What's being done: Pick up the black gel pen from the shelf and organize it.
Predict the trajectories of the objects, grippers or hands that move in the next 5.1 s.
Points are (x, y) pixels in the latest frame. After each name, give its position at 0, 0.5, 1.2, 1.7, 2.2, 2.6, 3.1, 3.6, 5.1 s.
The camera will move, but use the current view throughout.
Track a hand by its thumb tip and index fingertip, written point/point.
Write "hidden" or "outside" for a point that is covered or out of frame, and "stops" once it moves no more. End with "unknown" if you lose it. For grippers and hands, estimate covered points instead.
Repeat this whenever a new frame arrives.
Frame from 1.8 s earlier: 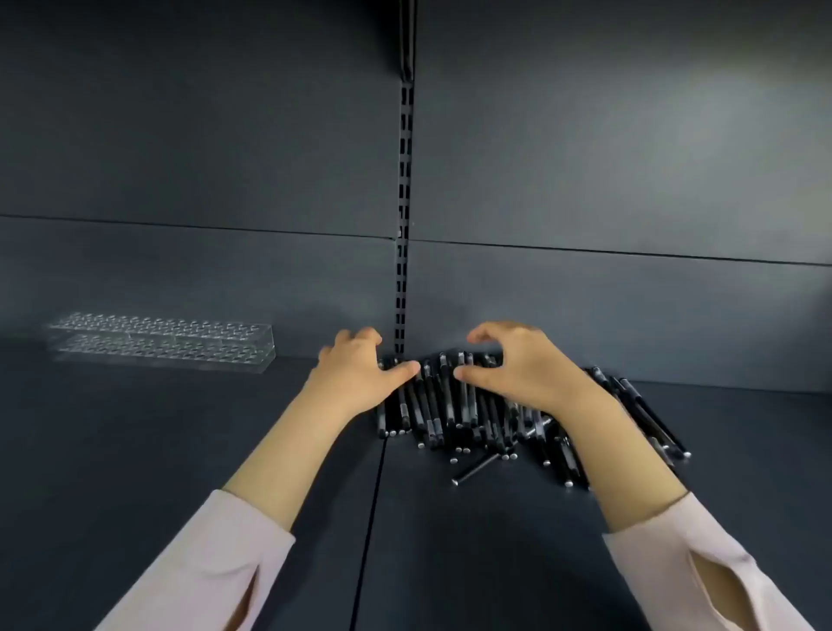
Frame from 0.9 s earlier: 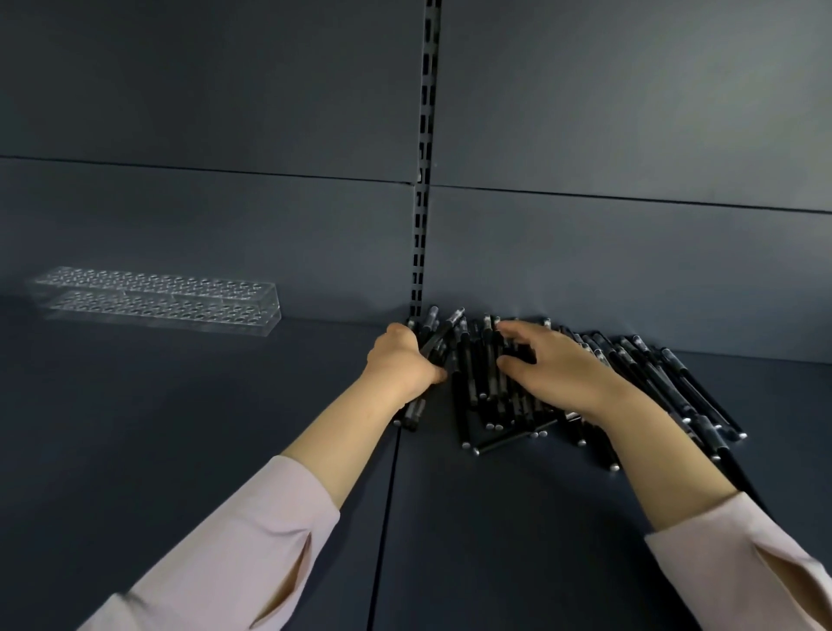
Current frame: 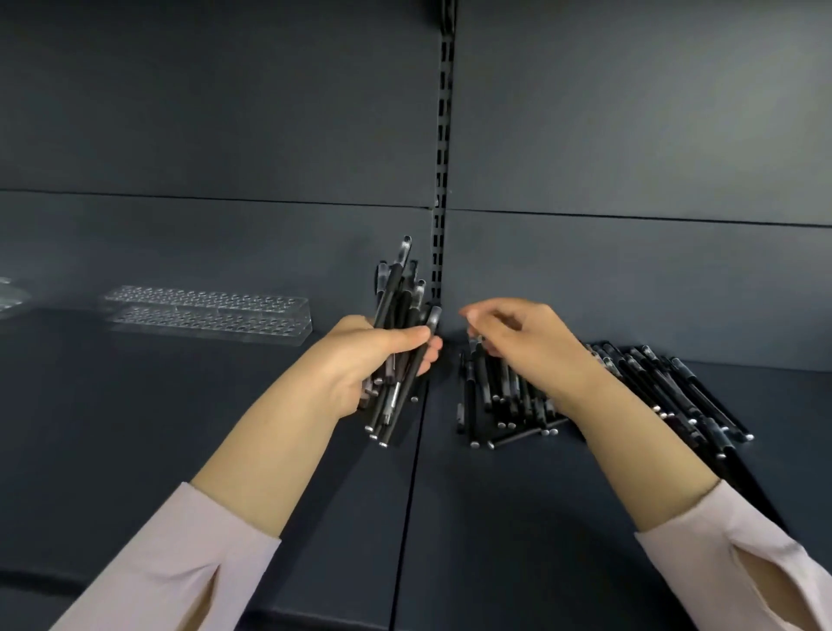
bunch of black gel pens: (398, 345) (52, 374) outside outside outside outside outside outside outside
black gel pen: hidden (12, 421) outside outside outside outside stops
left hand: (431, 333)/(435, 342) (112, 356)/(140, 356) outside outside outside outside outside outside outside
right hand: (468, 311)/(456, 313) (165, 326)/(157, 331) outside outside outside outside outside outside outside

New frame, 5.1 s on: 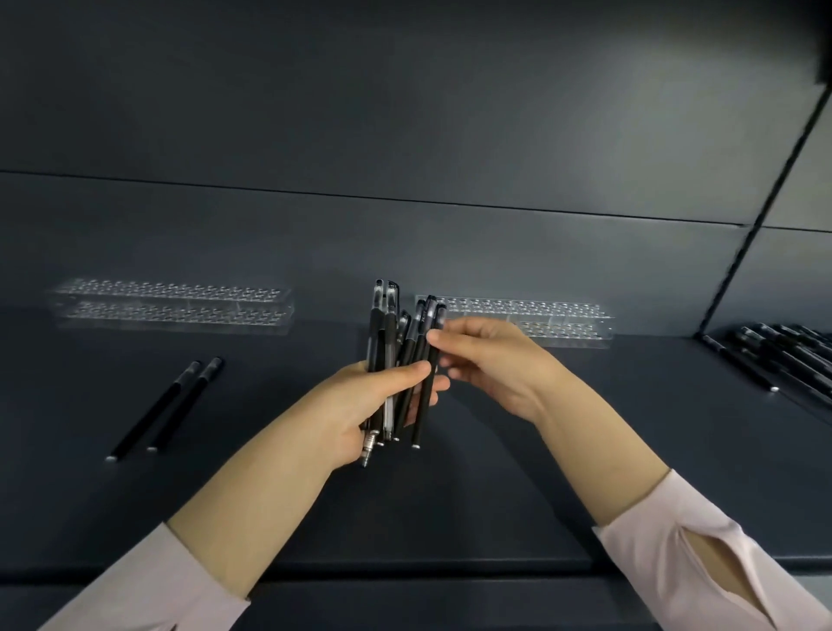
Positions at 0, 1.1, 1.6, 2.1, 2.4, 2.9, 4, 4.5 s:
bunch of black gel pens: (390, 367) (106, 359) (109, 370) (117, 368) (109, 370) (109, 358) (506, 374) (506, 368)
black gel pen: (428, 376) (150, 408) (150, 408) (150, 408) (150, 408) (150, 408) hidden hidden
black gel pen: hidden (80, 354) (225, 395) (120, 406) (120, 406) (120, 406) hidden hidden
black gel pen: hidden hidden hidden (95, 371) (199, 368) (180, 406) hidden hidden
clear gel pen with black grip: hidden hidden hidden hidden hidden (95, 368) (591, 411) (566, 409)
clear gel pen with black grip: hidden hidden hidden hidden hidden (80, 340) (485, 354) (481, 354)
left hand: (431, 364)/(438, 368) (135, 351)/(152, 359) (135, 364)/(158, 367) (147, 361)/(169, 362) (139, 362)/(160, 367) (132, 349)/(152, 348) (527, 371)/(537, 376) (529, 373)/(528, 376)
right hand: (426, 335)/(428, 335) (162, 306)/(155, 325) (236, 359)/(259, 364) (164, 329)/(163, 330) (241, 331)/(239, 332) (212, 331)/(220, 338) (567, 370)/(572, 373) (547, 360)/(545, 362)

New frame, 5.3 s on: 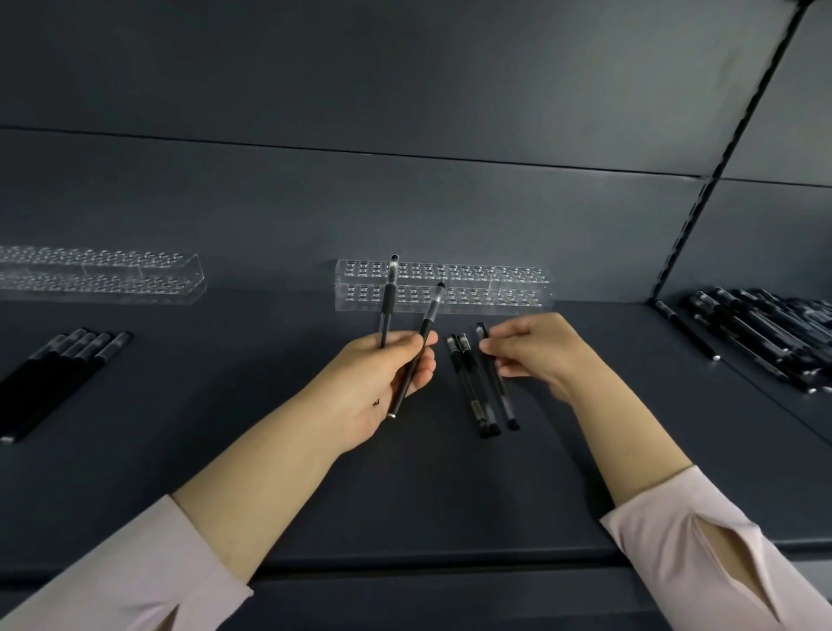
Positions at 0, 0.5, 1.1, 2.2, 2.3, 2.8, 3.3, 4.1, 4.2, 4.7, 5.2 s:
black gel pen: (417, 350) (434, 355) (201, 341) (89, 386) (89, 386) (89, 386) hidden hidden hidden hidden hidden
clear gel pen with black grip: (386, 325) (387, 326) (10, 286) (43, 286) (150, 281) (512, 375) (505, 387) hidden hidden hidden hidden
bunch of black gel pens: hidden hidden hidden hidden hidden hidden hidden (738, 339) (738, 339) (746, 332) (763, 321)
left hand: (421, 341)/(438, 339) (435, 341)/(440, 341) (25, 275)/(29, 297) (62, 274)/(72, 275) (149, 282)/(158, 271) (402, 401)/(398, 372) (518, 332)/(503, 311) (790, 333)/(706, 309) (800, 328)/(708, 307) (777, 327)/(703, 319) (757, 327)/(758, 324)
right hand: (480, 344)/(486, 335) (462, 310)/(454, 319) (210, 285)/(216, 264) (76, 348)/(70, 339) (187, 340)/(180, 336) (510, 386)/(515, 380) (620, 338)/(630, 322) (822, 327)/(808, 324) (828, 319)/(809, 322) (830, 312)/(804, 319) (829, 312)/(808, 326)

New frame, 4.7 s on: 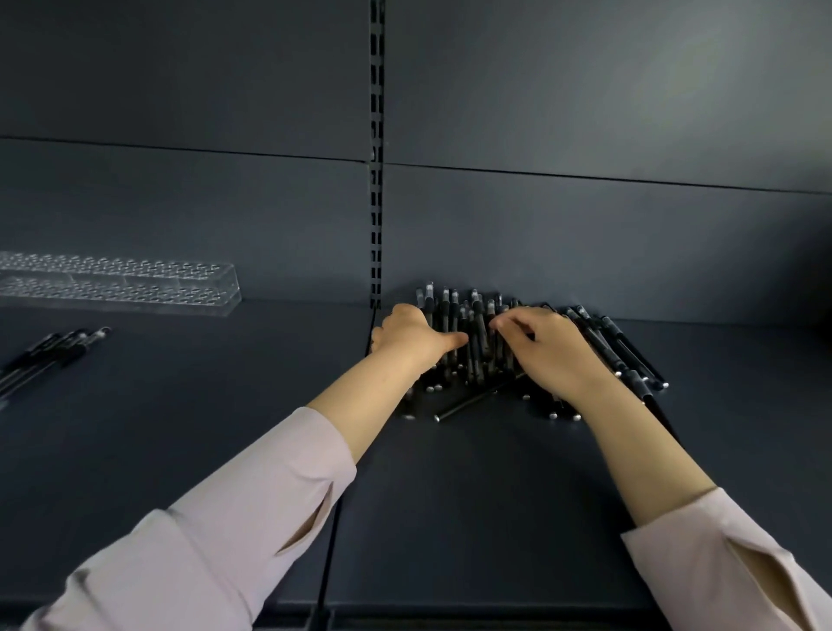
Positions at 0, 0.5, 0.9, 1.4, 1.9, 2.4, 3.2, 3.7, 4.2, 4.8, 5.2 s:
bunch of black gel pens: (432, 338) (419, 325) (348, 332) outside outside outside outside outside outside outside outside
black gel pen: hidden hidden (357, 354) (43, 320) outside outside outside outside stops
left hand: (467, 333)/(412, 323) (436, 333)/(422, 329) (391, 321)/(398, 331) (38, 306)/(64, 317) outside outside outside outside outside outside outside
right hand: (500, 316)/(491, 325) (501, 317)/(497, 333) (425, 288)/(418, 298) (148, 259)/(152, 257) outside outside outside outside outside outside outside/(7, 318)

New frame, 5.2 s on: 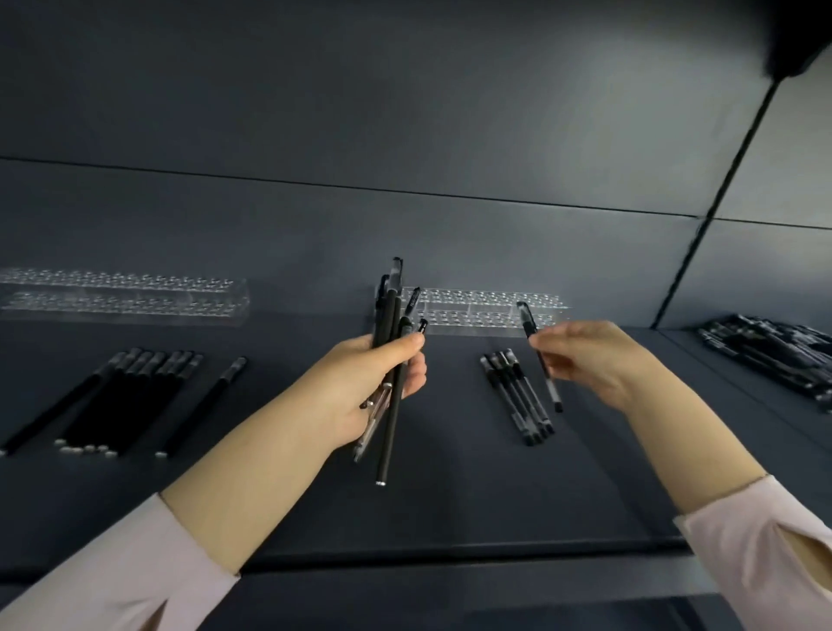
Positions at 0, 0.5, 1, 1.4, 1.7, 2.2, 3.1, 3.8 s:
bunch of black gel pens: (391, 358) (449, 377) (458, 348) (454, 353) (452, 355) (340, 331) (76, 345) (66, 345)
clear gel pen with black grip: (541, 356) (539, 393) (540, 393) (541, 393) (541, 393) hidden hidden hidden
clear gel pen with black grip: hidden (489, 406) (527, 381) (580, 382) (571, 391) (549, 395) hidden hidden
black gel pen: hidden hidden (487, 398) (492, 402) (499, 398) (400, 381) (190, 411) hidden
left hand: (424, 338)/(426, 346) (473, 355)/(480, 360) (491, 331)/(488, 331) (475, 340)/(477, 340) (477, 341)/(475, 342) (374, 318)/(374, 323) (94, 329)/(117, 333) (98, 332)/(115, 334)
right hand: (527, 342)/(529, 342) (527, 377)/(537, 377) (498, 394)/(503, 394) (559, 384)/(562, 369) (551, 389)/(557, 381) (385, 393)/(389, 389) (171, 388)/(184, 375) (115, 368)/(106, 380)

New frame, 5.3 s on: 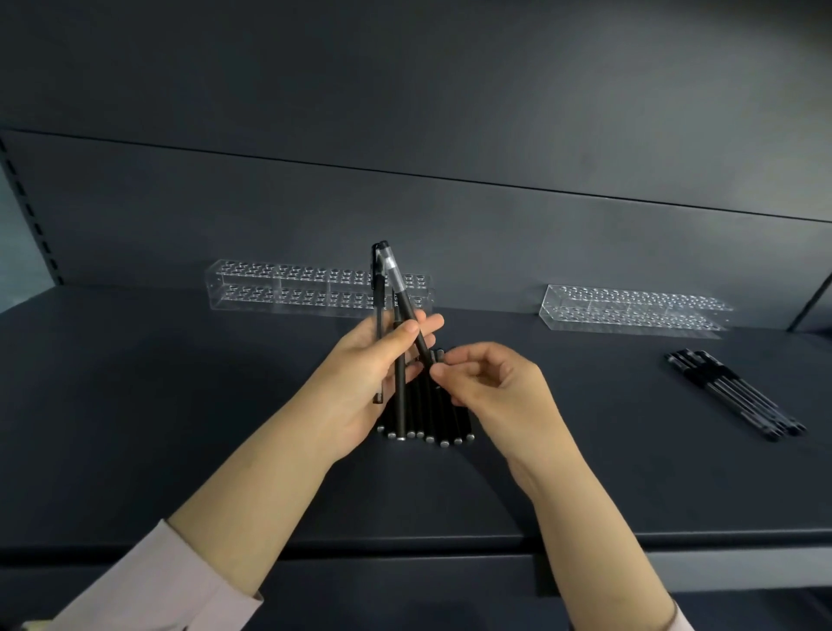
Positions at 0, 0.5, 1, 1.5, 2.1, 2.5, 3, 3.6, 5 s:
bunch of black gel pens: (390, 338) (368, 330) hidden hidden hidden hidden hidden hidden hidden
black gel pen: (410, 312) (495, 378) (473, 397) (473, 397) hidden hidden hidden hidden hidden
black gel pen: (399, 368) (380, 344) (413, 360) (483, 351) (491, 392) (491, 392) hidden hidden hidden
clear gel pen with black grip: (378, 321) (356, 315) (374, 317) (357, 320) (444, 316) (732, 329) (771, 390) hidden hidden
left hand: (415, 326)/(429, 316) (389, 308)/(411, 308) (414, 328)/(423, 329) (354, 308)/(371, 318) (437, 305)/(442, 318) (675, 354)/(659, 330) (715, 392)/(690, 368) (826, 357)/(800, 333) outside
right hand: (432, 366)/(441, 359) (507, 406)/(505, 386) (446, 383)/(447, 382) (486, 382)/(489, 364) (490, 366)/(485, 372) (745, 367)/(747, 365) (786, 399)/(776, 392) outside outside

